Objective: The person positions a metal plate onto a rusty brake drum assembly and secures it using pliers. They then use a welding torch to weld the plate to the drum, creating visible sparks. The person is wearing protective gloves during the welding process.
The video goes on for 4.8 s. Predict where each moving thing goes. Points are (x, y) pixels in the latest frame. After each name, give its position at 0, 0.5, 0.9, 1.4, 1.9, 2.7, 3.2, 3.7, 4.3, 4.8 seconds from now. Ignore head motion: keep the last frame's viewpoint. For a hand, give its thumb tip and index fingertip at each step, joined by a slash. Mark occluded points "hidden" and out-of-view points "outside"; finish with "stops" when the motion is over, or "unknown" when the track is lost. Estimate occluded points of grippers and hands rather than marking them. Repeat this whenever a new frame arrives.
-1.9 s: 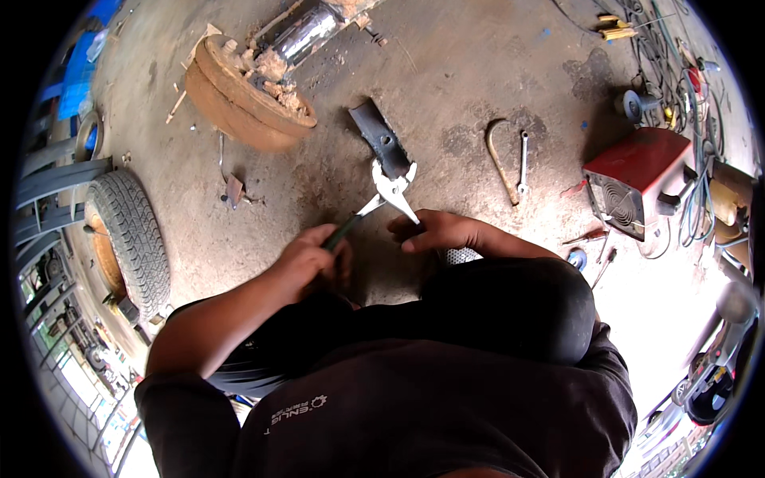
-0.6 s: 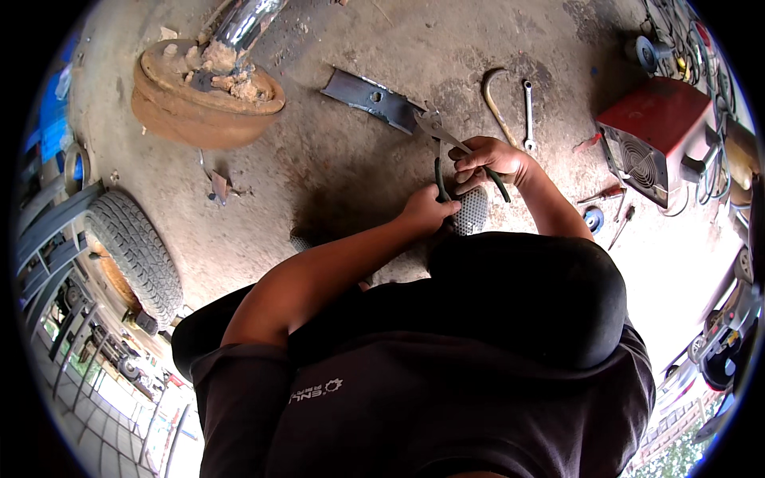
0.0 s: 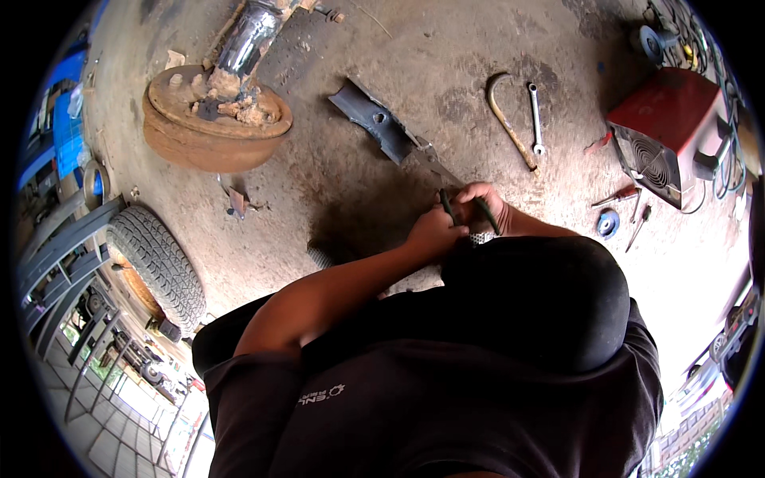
green-handled pliers: (445, 176) (430, 167) (410, 145) (395, 146) (416, 91) outside (180, 10) outside outside outside
dark steel channel bracket with one hole: (374, 119) (389, 102) (378, 92) (377, 96) (384, 91) (350, 18) (309, 35) (315, 26) stops
left hand: (465, 236)/(457, 236) (301, 306)/(283, 300) (298, 292)/(277, 271) (296, 258)/(276, 236) (311, 267)/(294, 243) (271, 190)/(265, 188) (255, 217)/(244, 203) (211, 294)/(195, 280) (221, 282)/(204, 259) (229, 304)/(212, 277)
right hand: (463, 196)/(438, 201) (452, 208)/(439, 210) (422, 184)/(442, 177) (415, 185)/(430, 166) (486, 106)/(474, 82) outside outside outside outside outside/(190, 2)

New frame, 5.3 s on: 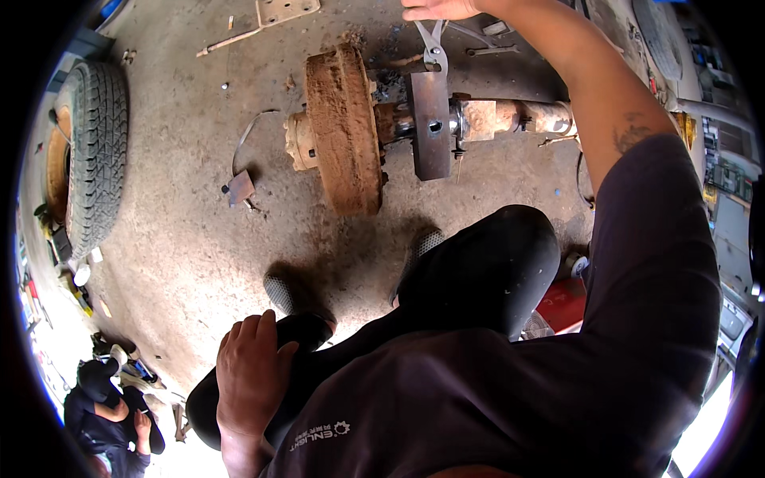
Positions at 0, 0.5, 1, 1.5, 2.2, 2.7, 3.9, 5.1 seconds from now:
green-handled pliers: (433, 47) (490, 31) (546, 247) (413, 268) (412, 242) (428, 231) (447, 266) (437, 62)
dark steel channel bracket with one hole: (432, 125) (422, 174) (422, 174) (422, 174) (422, 174) (422, 174) (454, 217) (464, 139)
left hand: (287, 348)/(270, 317) (273, 344)/(258, 312) (340, 298)/(343, 279) (390, 289)/(395, 271) (402, 263)/(398, 262) (420, 251)/(416, 251) (442, 326)/(464, 306) outside
right hand: (427, 17)/(414, 16) (498, 16)/(493, 16) (522, 263)/(524, 256) (404, 311)/(403, 297) (424, 278)/(413, 262) (430, 257)/(422, 251) (456, 285)/(431, 274) (540, 22)/(539, 26)

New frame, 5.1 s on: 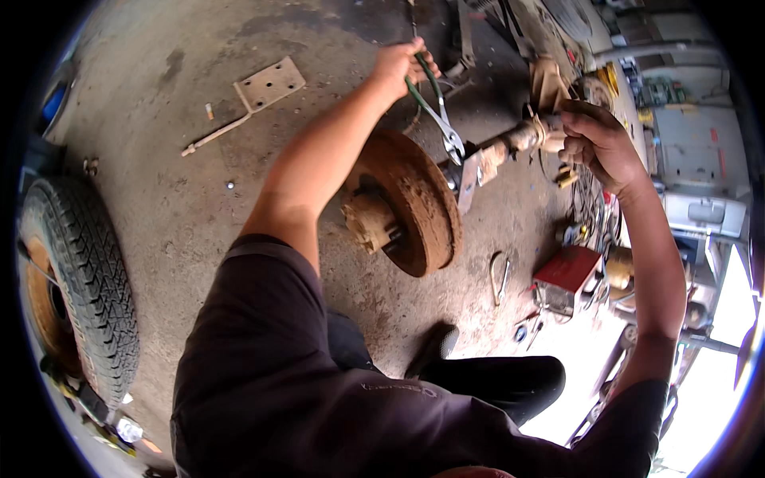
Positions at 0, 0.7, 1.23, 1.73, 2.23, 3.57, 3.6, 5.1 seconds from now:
green-handled pliers: (445, 125) hidden hidden (420, 132) (412, 131) (388, 111) (389, 111) (373, 98)
dark steel channel bracket with one hole: (469, 179) hidden hidden (458, 173) (462, 183) (450, 186) stops
rusty plate with five holes: (270, 84) (270, 84) (275, 90) (293, 58) (502, 171) (472, 171) (473, 172) (464, 177)
left hand: (416, 40)/(422, 50) (406, 51)/(413, 62) (400, 67)/(404, 76) (380, 59)/(395, 64) (385, 58)/(391, 67) (375, 46)/(381, 54) stops
right hand: (563, 117)/(551, 108) (298, 73)/(316, 66) (293, 86)/(309, 83) (327, 49)/(332, 51) (511, 201)/(508, 204) (466, 180)/(482, 164) stops

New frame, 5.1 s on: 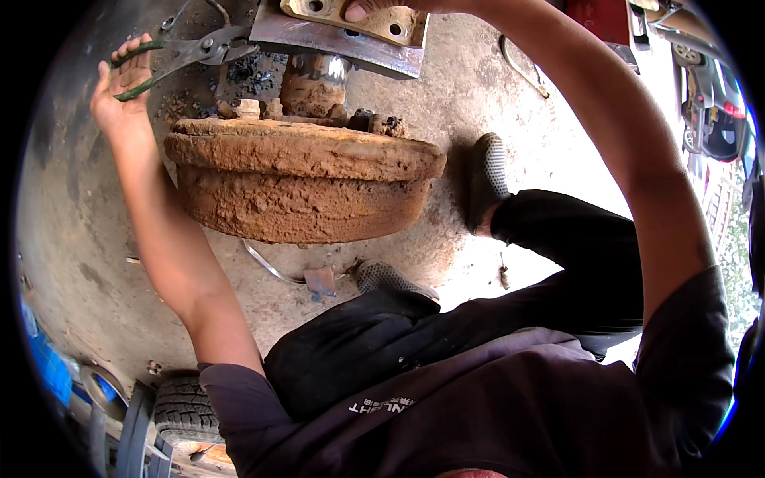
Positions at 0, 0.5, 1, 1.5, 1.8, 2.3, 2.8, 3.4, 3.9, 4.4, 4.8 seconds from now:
green-handled pliers: (194, 51) (203, 43) (211, 40) (199, 43) (156, 76) (96, 192) stops
dark steel channel bracket with one hole: (341, 42) (337, 41) (340, 43) (363, 49) stops
rusty plate with five holes: (349, 14) (371, 14) (358, 3) outside outside (365, 0) (334, 13) (356, 5) (352, 5) (351, 2) (335, 18)
left hand: (105, 64)/(121, 53) (105, 73)/(118, 62) (109, 69)/(120, 56) (97, 88)/(97, 62) (67, 135)/(63, 122) outside (325, 22)/(306, 7) (341, 23)/(321, 3) (340, 25)/outside (333, 24)/outside (328, 24)/(308, 0)
right hand: (358, 10)/outside (357, 7)/outside (355, 8)/outside (347, 14)/outside (337, 13)/outside (336, 22)/outside outside (404, 9)/(409, 37) (399, 20)/(398, 48) (402, 1)/(396, 40) (418, 32)/(432, 61)

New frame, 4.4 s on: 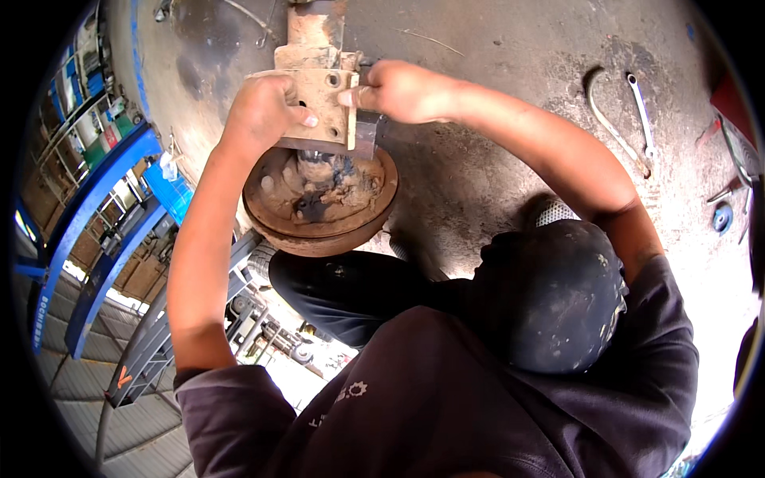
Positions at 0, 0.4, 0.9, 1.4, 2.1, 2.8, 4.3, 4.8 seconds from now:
rusty plate with five holes: (313, 108) (319, 109) (332, 113) (340, 112) (309, 116) (307, 99) (316, 118) (325, 93)
left hand: (310, 123)/(289, 111) (309, 122)/(290, 109) (319, 123)/(303, 112) (321, 117)/(310, 106) (293, 127)/(279, 107) (294, 119)/(281, 97) (304, 123)/(287, 113) (308, 102)/(295, 82)
right hand: (349, 99)/(381, 112) (410, 98)/(445, 118) (324, 26)/(331, 8) (276, 76)/(270, 70) (244, 78)/(252, 76) unknown

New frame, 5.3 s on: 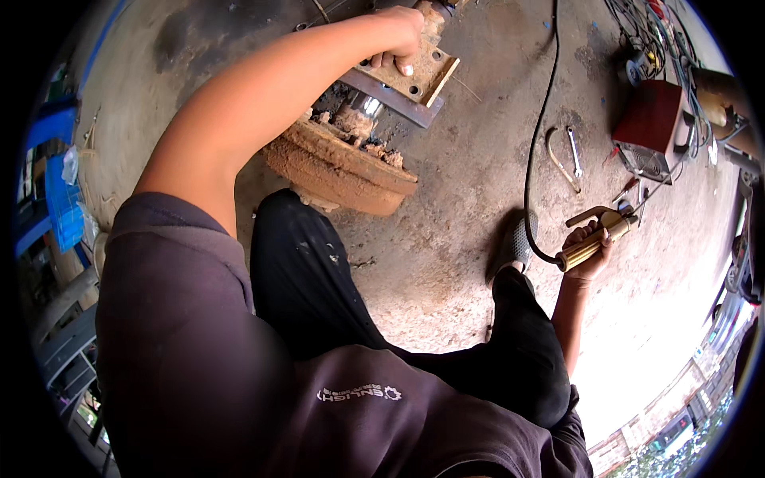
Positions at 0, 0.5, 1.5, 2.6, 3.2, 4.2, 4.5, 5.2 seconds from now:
rusty plate with five holes: (418, 72) (407, 84) (393, 83) hidden (363, 69) (367, 70) (365, 71) hidden
yellow welding electrode holder with rod: (595, 237) (553, 289) (481, 244) (464, 249) (466, 243) (464, 244) (462, 244) (472, 252)
left hand: (401, 70)/(388, 59) (407, 67)/(395, 51) (395, 65)/(380, 50) (390, 62)/(377, 48) (390, 62)/(381, 48) (390, 60)/(384, 46) (387, 60)/(380, 43) (387, 59)/(376, 41)
right hand: (603, 234)/(594, 226) (547, 293)/(551, 276) (483, 252)/(494, 240) (474, 255)/(481, 244) stops

